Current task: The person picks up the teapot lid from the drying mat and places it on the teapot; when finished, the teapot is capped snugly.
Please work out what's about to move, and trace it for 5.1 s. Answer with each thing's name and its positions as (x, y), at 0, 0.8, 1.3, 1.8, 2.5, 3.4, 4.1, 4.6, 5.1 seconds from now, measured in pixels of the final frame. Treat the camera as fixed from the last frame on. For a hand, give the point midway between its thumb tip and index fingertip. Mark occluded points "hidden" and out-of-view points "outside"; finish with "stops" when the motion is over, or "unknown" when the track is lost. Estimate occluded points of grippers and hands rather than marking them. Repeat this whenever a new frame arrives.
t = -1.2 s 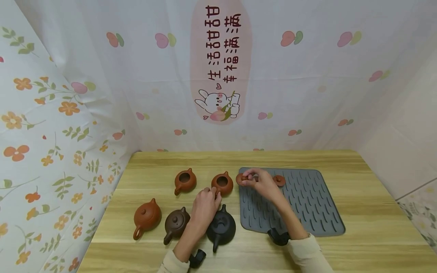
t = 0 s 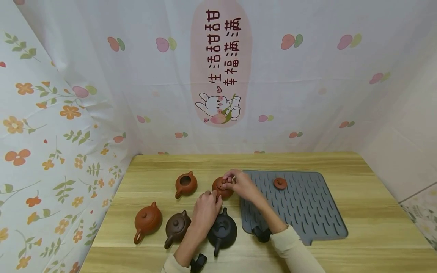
red clay teapot lid: (280, 183) (280, 183) (280, 183) (280, 183) (280, 183) (280, 183) (279, 183) (277, 183) (268, 179)
left hand: (220, 198) (220, 198) (220, 198) (204, 188) (175, 190) (181, 195) stops
right hand: (225, 184) (225, 184) (226, 184) (235, 177) (289, 183) (288, 184) (281, 184) (280, 183) (270, 180)

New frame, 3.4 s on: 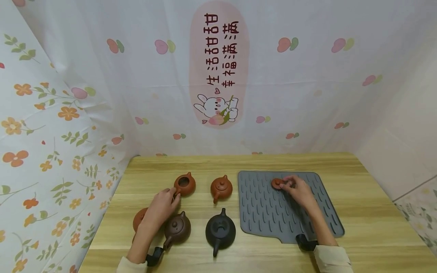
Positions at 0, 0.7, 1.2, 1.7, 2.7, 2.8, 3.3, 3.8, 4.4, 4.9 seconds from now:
red clay teapot lid: (277, 184) (277, 183) (275, 183) (266, 180) (232, 174) (229, 174) (215, 174) (204, 175) (192, 176) (187, 177)
right hand: (286, 184) (279, 184) (278, 183) (267, 180) (235, 175) (232, 175) (217, 176) (206, 177) (195, 177) (188, 177)

